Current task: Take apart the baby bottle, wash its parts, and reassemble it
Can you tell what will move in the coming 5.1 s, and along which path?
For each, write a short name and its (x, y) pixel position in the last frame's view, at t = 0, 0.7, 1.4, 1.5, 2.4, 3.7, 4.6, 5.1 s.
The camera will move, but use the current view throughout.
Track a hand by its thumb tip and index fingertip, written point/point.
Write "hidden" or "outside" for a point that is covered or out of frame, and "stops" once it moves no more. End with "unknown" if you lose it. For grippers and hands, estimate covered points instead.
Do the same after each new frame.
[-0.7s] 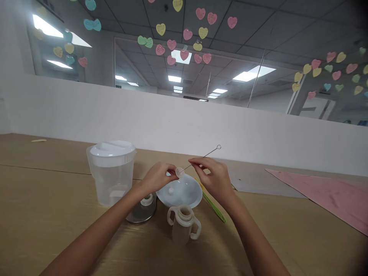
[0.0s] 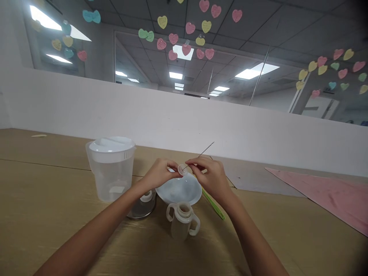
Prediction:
thin wire straw brush: (197, 157) (193, 166) (190, 164) (189, 166) (183, 169) (189, 170) stops
left hand: (183, 175)/(184, 174) (185, 180)/(185, 185) (186, 175)/(185, 181) (186, 176)/(182, 183) (185, 173)/(186, 178) (187, 179)/(188, 184) (185, 179)/(186, 179) (185, 181)/(184, 180)
right hand: (193, 165)/(185, 165) (205, 154)/(202, 147) (202, 157)/(197, 147) (201, 157)/(196, 148) (191, 165)/(181, 160) (198, 160)/(191, 158) (200, 159)/(193, 160) (201, 159)/(194, 160)

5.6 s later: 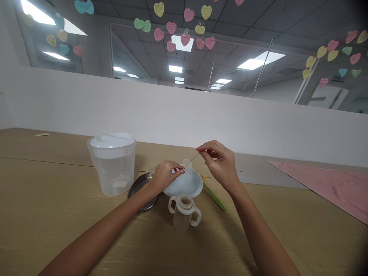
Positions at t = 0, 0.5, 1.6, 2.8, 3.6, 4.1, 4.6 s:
thin wire straw brush: (191, 160) (192, 159) (193, 157) (194, 157) (193, 157) (201, 153) (197, 171)
clear bottle straw with round disc: (187, 165) (187, 164) (187, 164) (185, 165) (184, 165) (178, 176) (182, 175)
left hand: (185, 171)/(184, 171) (185, 171)/(185, 171) (184, 171)/(184, 170) (182, 172)/(182, 171) (180, 172)/(181, 171) (174, 175)/(176, 175) (179, 176)/(182, 179)
right hand: (203, 152)/(197, 152) (204, 150)/(198, 150) (207, 149)/(202, 149) (208, 148)/(204, 150) (209, 148)/(204, 150) (221, 144)/(218, 144) (202, 158)/(197, 158)

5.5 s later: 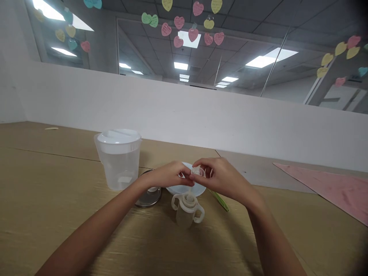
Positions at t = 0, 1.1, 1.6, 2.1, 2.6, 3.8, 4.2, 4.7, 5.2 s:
clear bottle straw with round disc: (195, 173) (189, 198) stops
white screw collar with nipple: (152, 189) (150, 185) (179, 168) (195, 168) (198, 173) (199, 163) (200, 164) (200, 163) (203, 167)
left hand: (193, 183)/(193, 187) (149, 182)/(153, 177) (168, 166)/(172, 169) (189, 165)/(190, 166) (190, 169)/(186, 172) (192, 166)/(188, 159) (193, 166)/(184, 164) (190, 165)/(194, 158) (192, 168)/(196, 169)
right hand: (192, 173)/(193, 174) (193, 196)/(189, 184) (187, 187)/(183, 161) (189, 178)/(187, 167) (192, 186)/(192, 174) (191, 170)/(189, 162) (192, 171)/(189, 158) (192, 170)/(193, 156) (193, 181)/(188, 159)

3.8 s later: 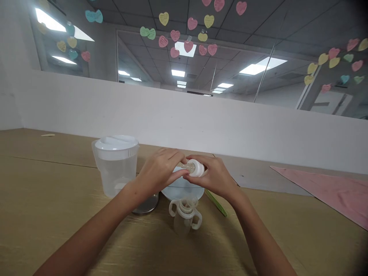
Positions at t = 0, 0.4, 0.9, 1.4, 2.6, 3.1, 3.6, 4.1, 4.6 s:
white screw collar with nipple: (194, 168) (195, 169) (195, 167) (197, 172) (195, 192) (187, 202) stops
left hand: (188, 171)/(185, 164) (189, 171)/(180, 169) (186, 170)/(190, 163) (188, 173)/(192, 173) (180, 176)/(171, 183) (178, 205)/(186, 198) (180, 220)/(186, 200) (175, 214)/(186, 199) (175, 213)/(183, 201)
right hand: (188, 175)/(186, 166) (188, 176)/(186, 163) (188, 175)/(189, 160) (189, 186)/(185, 164) (194, 190)/(193, 187) (193, 195)/(188, 197) (193, 188)/(184, 191) (189, 194)/(185, 193) (184, 192)/(185, 193)

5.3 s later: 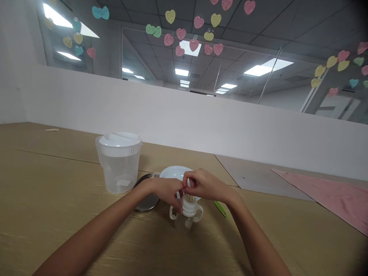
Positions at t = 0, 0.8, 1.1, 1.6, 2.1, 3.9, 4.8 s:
clear dome bottle cap: hidden hidden hidden hidden hidden (158, 171) (193, 191)
left hand: (180, 214)/(188, 203) (183, 221)/(187, 203) (184, 220)/(185, 204) (182, 220)/(186, 203) (185, 221)/(184, 206) (157, 173)/(158, 166) (187, 195)/(192, 185)
right hand: (189, 190)/(187, 190) (190, 197)/(189, 194) (191, 193)/(190, 193) (192, 202)/(189, 194) (190, 196)/(188, 195) (185, 206)/(182, 186) (192, 209)/(184, 187)

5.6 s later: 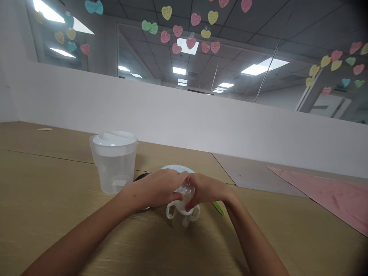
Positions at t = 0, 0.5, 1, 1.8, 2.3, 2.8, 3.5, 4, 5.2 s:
left hand: (183, 195)/(184, 189) (184, 200)/(183, 192) (181, 199)/(183, 190) (183, 213)/(174, 205) (184, 213)/(175, 205) (184, 213)/(174, 206) (185, 214)/(173, 207) (184, 214)/(175, 206) (168, 215)/(169, 218)
right hand: (187, 212)/(180, 189) (190, 217)/(182, 197) (189, 207)/(183, 187) (191, 205)/(187, 188) (193, 206)/(188, 187) (192, 206)/(187, 187) (192, 206)/(185, 190) (191, 205)/(187, 191) (191, 208)/(184, 190)

